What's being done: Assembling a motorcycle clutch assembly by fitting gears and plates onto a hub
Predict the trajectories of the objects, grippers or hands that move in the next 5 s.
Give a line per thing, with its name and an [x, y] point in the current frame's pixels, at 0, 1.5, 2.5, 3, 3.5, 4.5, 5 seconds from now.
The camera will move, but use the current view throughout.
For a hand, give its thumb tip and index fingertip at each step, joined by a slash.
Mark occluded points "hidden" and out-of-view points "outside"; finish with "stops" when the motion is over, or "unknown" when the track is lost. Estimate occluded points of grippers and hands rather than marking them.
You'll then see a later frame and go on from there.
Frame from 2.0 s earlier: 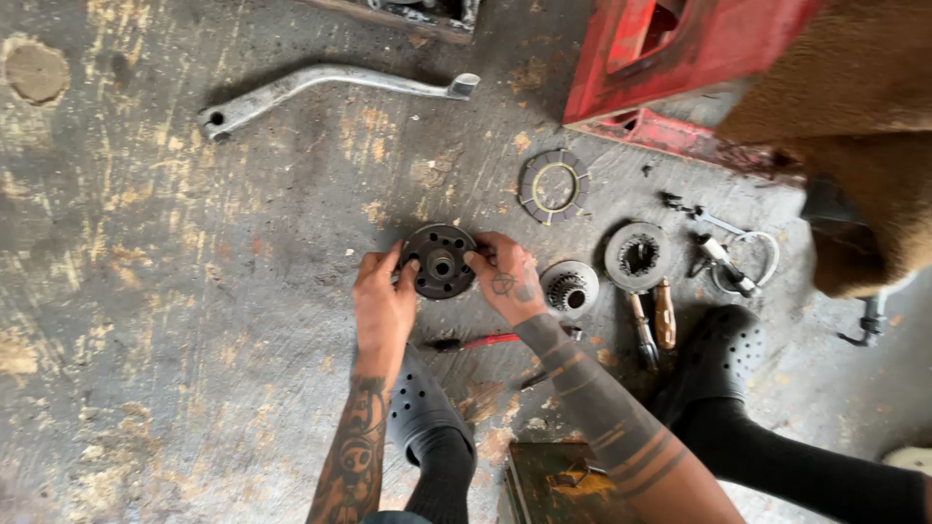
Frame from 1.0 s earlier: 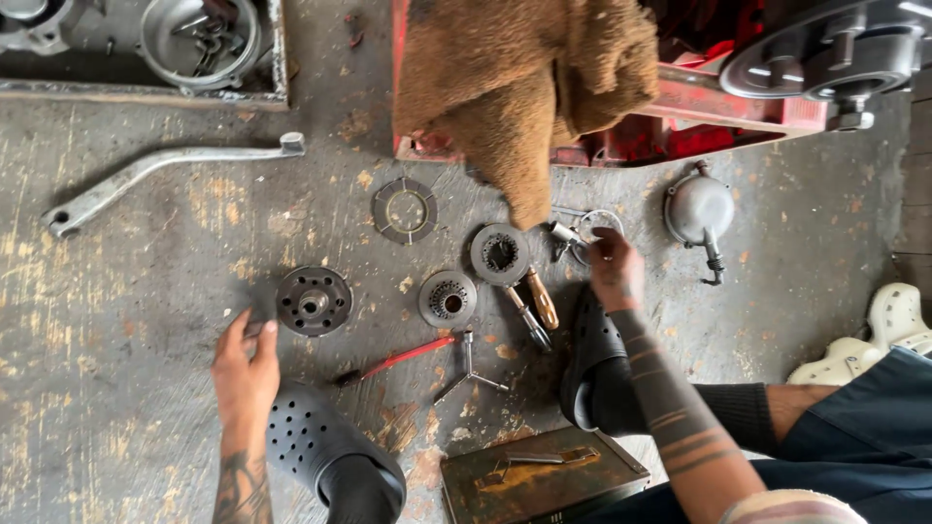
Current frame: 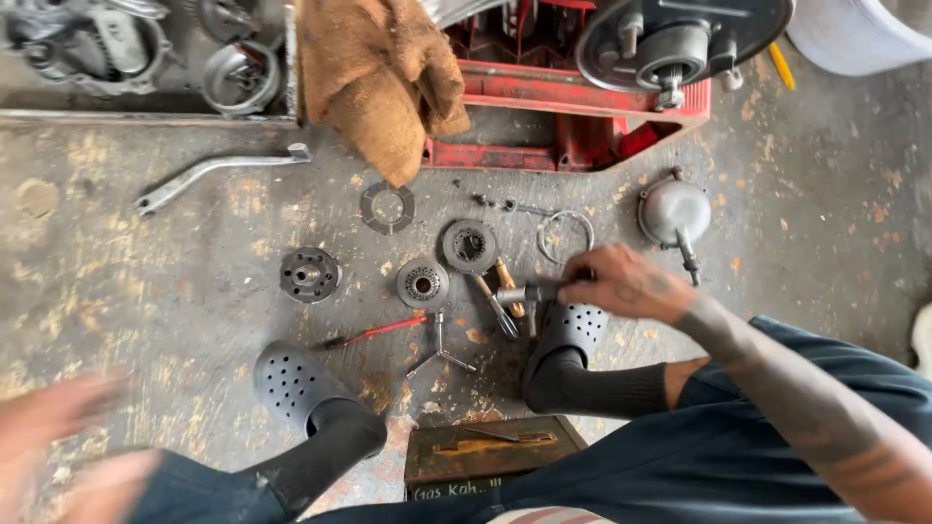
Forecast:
threaded steel bolt with cross pin: [545, 293] [414, 407] [411, 405] [416, 402] [349, 383] [192, 388] [181, 373]
shiny steel sleeve nut: [511, 295] [458, 376] [450, 378] [457, 374] [527, 250] [493, 281] [493, 281]
left hand: [231, 458]/[207, 377] [419, 419]/[419, 416] [418, 413]/[416, 407] [419, 414]/[414, 413] [377, 396]/[375, 385] [211, 385]/[223, 375] [221, 376]/[232, 368]
right hand: [567, 293]/[567, 287] [470, 387]/[459, 353] [463, 355]/[448, 339] [457, 343]/[455, 365] [529, 260]/[524, 245] [413, 300]/[420, 247] [346, 319]/[286, 259]

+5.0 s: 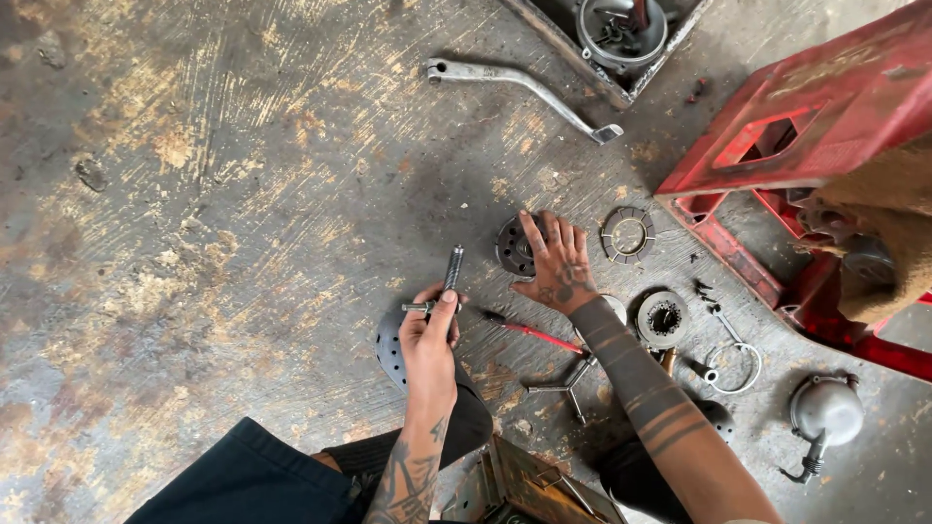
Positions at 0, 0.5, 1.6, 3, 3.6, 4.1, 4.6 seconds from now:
round perforated clutch assembly: [523, 245] [523, 245] [525, 240] [603, 259] outside hidden hidden
threaded steel bolt with cross pin: [450, 282] [453, 283] [454, 280] [476, 279] [645, 380] outside outside
left hand: [449, 296]/[452, 290] [449, 296]/[457, 290] [450, 294]/[458, 289] [470, 295]/[476, 285] [652, 405]/[668, 374] outside outside
right hand: [515, 291]/[523, 207] [509, 281]/[531, 206] [518, 264]/[539, 216] [592, 307]/[605, 196] outside unknown

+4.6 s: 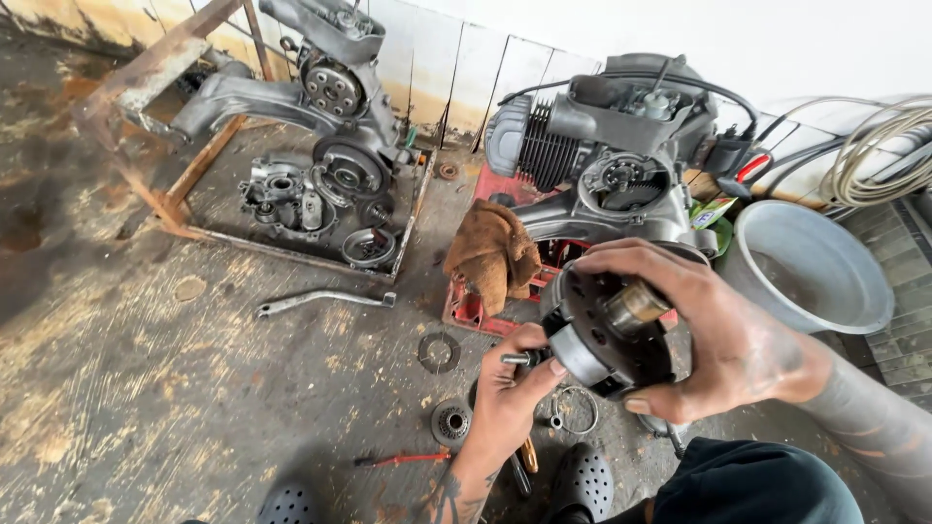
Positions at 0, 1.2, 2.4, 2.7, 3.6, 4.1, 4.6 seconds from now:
round perforated clutch assembly: [609, 329] [555, 348] [551, 371] [550, 373] [553, 368] [528, 376] [502, 365]
left hand: [563, 367]/[560, 354] [483, 360]/[513, 301] [505, 401]/[532, 305] [508, 410]/[531, 306] [520, 401]/[531, 310] [482, 402]/[513, 345] [443, 388]/[490, 353]
right hand: [645, 411]/[580, 268] [573, 414]/[530, 295] [567, 391]/[566, 337] [571, 397]/[571, 343] [569, 371]/[558, 344] [530, 387]/[530, 355] [500, 385]/[506, 339]

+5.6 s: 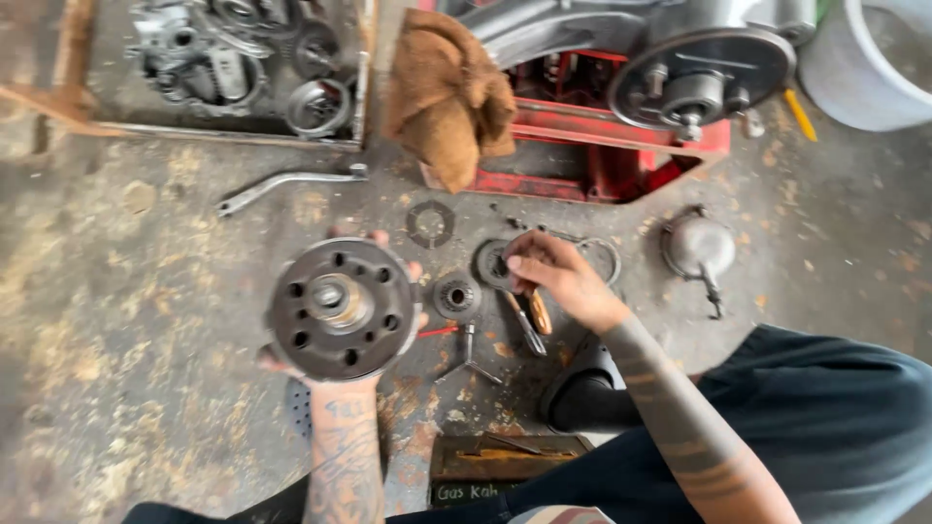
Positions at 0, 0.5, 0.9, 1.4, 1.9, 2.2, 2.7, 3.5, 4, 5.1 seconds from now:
round perforated clutch assembly: [344, 309] [406, 306] [363, 284] [355, 266] [338, 252] [322, 249] [307, 241] [208, 198] [270, 264] [343, 307]
left hand: [263, 297]/[304, 216] [259, 327]/[280, 266] [273, 332]/[288, 281] [311, 320]/[331, 279] [299, 303]/[325, 256] [299, 303]/[317, 246] [282, 315]/[276, 223] [169, 305]/[142, 127] [226, 304]/[230, 226] [326, 310]/[326, 290]
right hand: [513, 262]/[508, 257] [433, 387]/[437, 233] [422, 310]/[401, 267] [360, 355]/[348, 281] [371, 349]/[366, 291] [316, 324]/[321, 281] [305, 306]/[305, 276] [248, 251]/[219, 210] [290, 275]/[288, 270] [348, 296]/[355, 299]

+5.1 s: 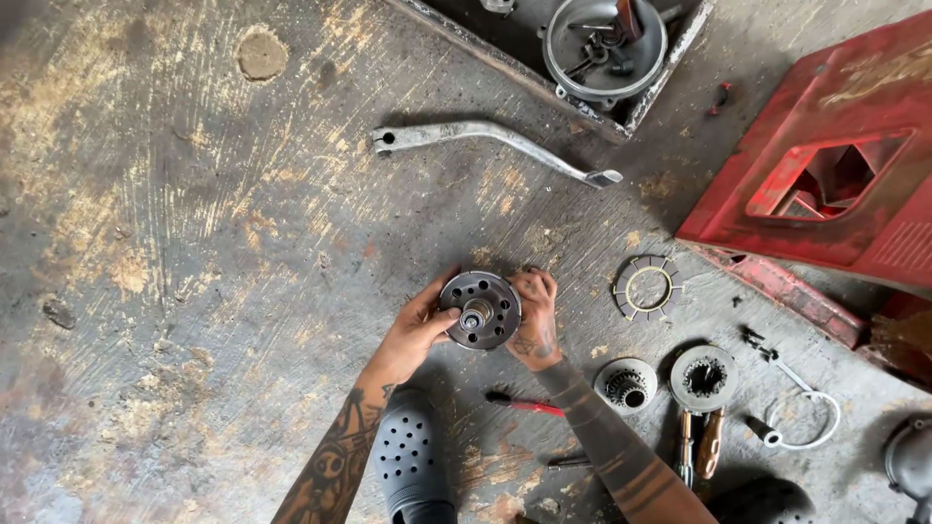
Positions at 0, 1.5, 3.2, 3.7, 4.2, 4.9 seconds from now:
round perforated clutch assembly: [479, 310] [485, 297] [478, 291] [494, 287] [507, 300] [526, 295]
shiny steel sleeve nut: [765, 432] [765, 432] [765, 432] [756, 404] [599, 367] [510, 338]
left hand: [460, 311]/[455, 266] [465, 299]/[466, 260] [458, 295]/[452, 252] [481, 291]/[474, 251] [488, 299]/[478, 260] [507, 299]/[497, 260]
right hand: [491, 299]/[495, 300] [515, 298]/[523, 287] [510, 295]/[519, 274] [742, 411]/[752, 397] [603, 369]/[598, 348] [535, 330]/[523, 308]

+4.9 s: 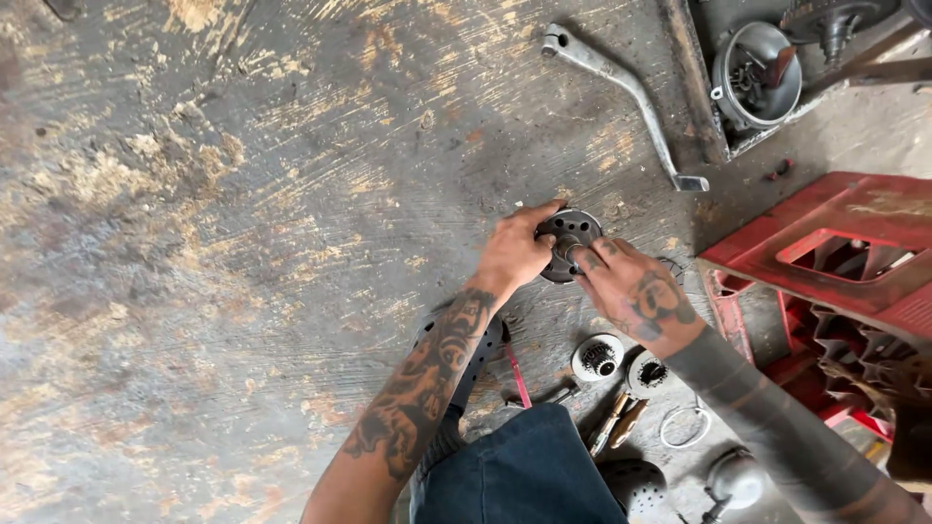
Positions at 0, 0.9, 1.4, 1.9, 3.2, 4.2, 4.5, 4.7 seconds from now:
round perforated clutch assembly: [568, 245] [565, 244] [565, 239] [549, 260] [547, 234] outside outside outside
shiny steel sleeve nut: [577, 259] [577, 259] [584, 261] [550, 284] [554, 231] outside outside outside
left hand: [551, 239]/[561, 203] [550, 240]/[556, 204] [551, 233]/[559, 193] [549, 246]/[552, 213] [550, 216]/[547, 198] outside outside outside
right hand: [584, 269]/[585, 246] [574, 271]/[594, 250] [565, 256]/[602, 250] [570, 270]/[574, 254] [568, 242]/[571, 234] outside outside outside

